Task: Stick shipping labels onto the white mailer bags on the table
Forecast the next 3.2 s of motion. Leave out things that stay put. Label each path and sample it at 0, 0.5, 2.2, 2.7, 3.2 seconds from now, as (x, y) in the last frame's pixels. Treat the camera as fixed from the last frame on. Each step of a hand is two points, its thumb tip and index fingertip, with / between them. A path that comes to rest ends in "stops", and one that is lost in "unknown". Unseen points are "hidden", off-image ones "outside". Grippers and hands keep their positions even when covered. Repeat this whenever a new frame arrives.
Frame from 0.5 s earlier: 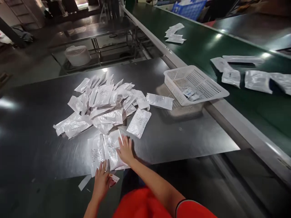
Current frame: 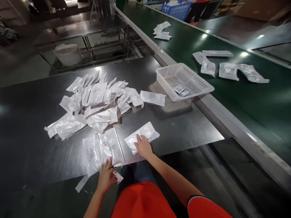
white mailer bag: (142, 137) (144, 137) (128, 140) stops
white mailer bag: (135, 97) (135, 97) (144, 98) (165, 140) (143, 134)
strip of shipping labels: (117, 177) (117, 182) hidden (137, 170) hidden
left hand: (112, 175)/(115, 175) (112, 180)/(113, 182) unknown
right hand: (136, 141)/(137, 133) (147, 136)/(148, 137) (151, 99)/(152, 104) (149, 125)/(149, 126) (148, 142)/(145, 134)

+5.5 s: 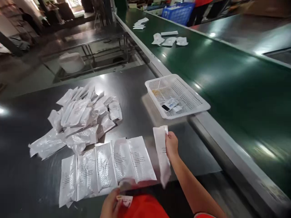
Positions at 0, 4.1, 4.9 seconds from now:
white mailer bag: (162, 154) (172, 167) (172, 167)
white mailer bag: hidden (200, 153) (186, 157)
white mailer bag: hidden (240, 167) (219, 151)
right hand: (162, 132)/(163, 137) (233, 150)/(219, 139) (190, 159)/(182, 147)

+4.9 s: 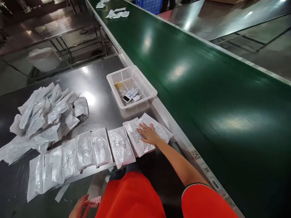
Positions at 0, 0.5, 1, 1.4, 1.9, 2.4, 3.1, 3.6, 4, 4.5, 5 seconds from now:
white mailer bag: (121, 147) (121, 147) (116, 144) (115, 142) stops
white mailer bag: (138, 137) (131, 136) stops
white mailer bag: (157, 128) (152, 132) (150, 129) (150, 129) (149, 131) stops
strip of shipping labels: hidden (119, 175) (125, 171) (124, 168) (124, 162) (133, 184) (159, 159) (162, 167) (139, 159) (138, 161) (136, 160)
right hand: (142, 139)/(137, 130) (140, 134)/(138, 127) (128, 141)/(126, 131) (129, 141)/(128, 131) (149, 133)/(150, 126) (134, 182)/(132, 177) (149, 125)/(149, 126) (145, 130)/(143, 122) (143, 140)/(140, 137) (138, 157)/(136, 155) (129, 127)/(129, 128)

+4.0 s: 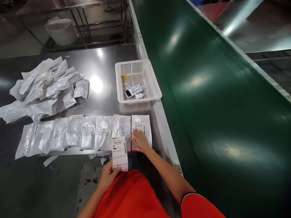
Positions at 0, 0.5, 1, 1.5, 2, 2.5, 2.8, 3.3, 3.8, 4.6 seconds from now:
strip of shipping labels: (120, 154) (118, 155) (118, 153) (102, 163) (92, 166) (99, 149) (101, 161) (77, 154) (68, 167) hidden
left hand: (120, 165)/(122, 162) (116, 159)/(117, 152) (117, 158)/(119, 160) (103, 175)/(106, 175) (86, 180)/(94, 177) (94, 147)/(99, 150) (100, 168)/(104, 173) (76, 165)/(83, 162) (63, 179)/(71, 170) unknown
right hand: (130, 138)/(130, 134) (119, 151)/(118, 149) (122, 121)/(122, 122) (112, 131)/(117, 121) (94, 150)/(97, 145) (98, 137)/(99, 137) (104, 122)/(105, 121) (97, 131)/(100, 122) (69, 156)/(72, 153) (88, 124)/(91, 121)

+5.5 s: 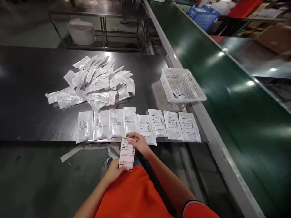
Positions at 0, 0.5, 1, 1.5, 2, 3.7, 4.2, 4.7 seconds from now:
strip of shipping labels: (127, 153) (134, 139) (134, 146) (117, 143) (106, 152) (101, 153) (102, 151) (113, 147)
left hand: (127, 166)/(128, 165) (131, 137)/(133, 141) (137, 152)/(137, 156) (120, 151)/(121, 151) (107, 162)/(111, 161) (97, 159)/(97, 164) (98, 160)/(101, 162) (108, 152)/(112, 151)
right hand: (129, 139)/(129, 136) (131, 128)/(131, 129) (129, 114)/(130, 111) (123, 122)/(124, 116) (108, 138)/(111, 135) (112, 123)/(115, 116) (114, 117)/(112, 115) (113, 131)/(114, 126)

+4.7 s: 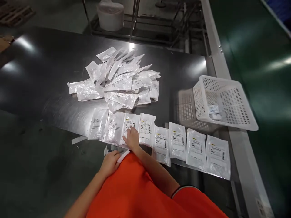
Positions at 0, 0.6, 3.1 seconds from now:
strip of shipping labels: (123, 156) (131, 152) (131, 156)
left hand: (117, 161)/(121, 161) (129, 151)/(130, 151) (130, 158)/(131, 159)
right hand: (124, 136)/(127, 131) (127, 134)/(126, 135) (125, 128)/(124, 131)

